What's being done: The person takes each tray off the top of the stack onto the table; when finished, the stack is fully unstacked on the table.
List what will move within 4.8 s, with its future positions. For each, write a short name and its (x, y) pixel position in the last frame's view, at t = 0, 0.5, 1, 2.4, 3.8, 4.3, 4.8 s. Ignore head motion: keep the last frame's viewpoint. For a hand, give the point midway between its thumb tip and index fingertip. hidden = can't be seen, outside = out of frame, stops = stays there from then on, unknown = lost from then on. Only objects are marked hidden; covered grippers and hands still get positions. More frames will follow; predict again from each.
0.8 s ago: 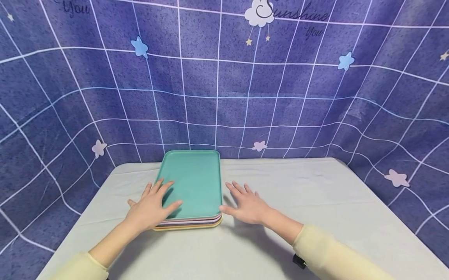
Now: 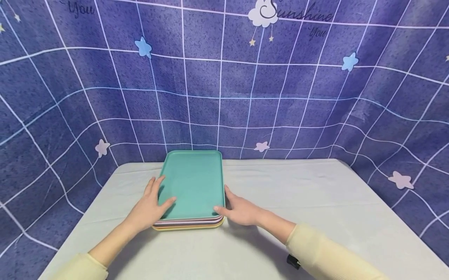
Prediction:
teal green tray: (192, 183) (192, 183) (192, 183) (191, 183) (177, 182) (172, 182) (171, 182)
left hand: (165, 186) (156, 187) (153, 190) (151, 191) (139, 190) (133, 191) (132, 191)

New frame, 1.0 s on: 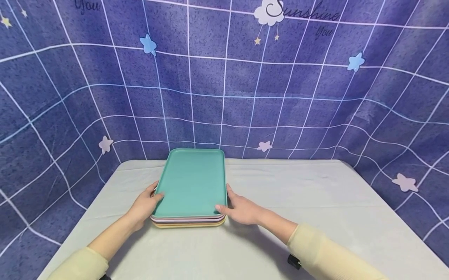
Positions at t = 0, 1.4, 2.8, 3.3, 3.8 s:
teal green tray: (194, 181) (193, 181) (180, 180) (175, 180) (174, 180)
left hand: (156, 188) (154, 188) (142, 188) (136, 188) (135, 188)

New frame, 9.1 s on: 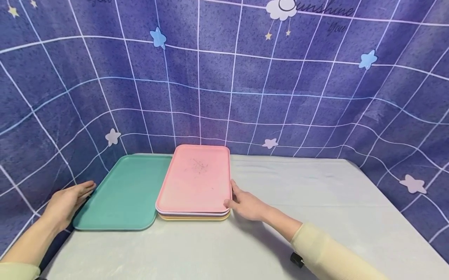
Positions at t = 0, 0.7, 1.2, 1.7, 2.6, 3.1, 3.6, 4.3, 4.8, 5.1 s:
pink tray: (198, 178) (198, 178) (198, 178) (198, 178) (198, 178) (198, 178) (198, 178) (201, 178) (205, 179) (208, 181)
left hand: (92, 180) (111, 180) (130, 182) (141, 183) (155, 185) (160, 186) (160, 188) stops

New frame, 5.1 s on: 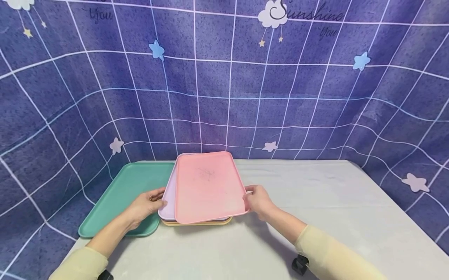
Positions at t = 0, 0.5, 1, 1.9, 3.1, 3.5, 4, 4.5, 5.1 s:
pink tray: (209, 185) (218, 184) (228, 183) (246, 181) (263, 186) (263, 187) stops
right hand: (238, 195) (248, 194) (257, 194) (274, 194) (292, 199) stops

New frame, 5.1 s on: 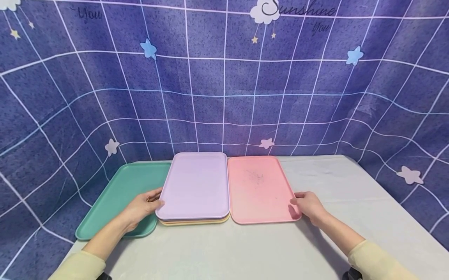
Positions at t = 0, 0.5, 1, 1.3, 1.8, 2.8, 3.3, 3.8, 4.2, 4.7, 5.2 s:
right hand: (288, 198) (289, 192) (283, 185) (273, 186) (258, 186) (244, 188) (237, 187) (230, 189) (227, 190) (223, 191) (222, 192)

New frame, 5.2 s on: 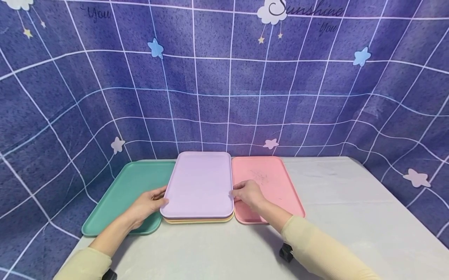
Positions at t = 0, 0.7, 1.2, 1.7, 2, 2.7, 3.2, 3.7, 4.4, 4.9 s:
lavender tray: (201, 184) (201, 184) (200, 184) (203, 183) (204, 183) (209, 182) (216, 183) (224, 184) (243, 186) (260, 187)
right hand: (226, 192) (225, 192) (226, 193) (228, 191) (229, 191) (235, 190) (240, 189) (249, 189) (268, 190) (285, 192)

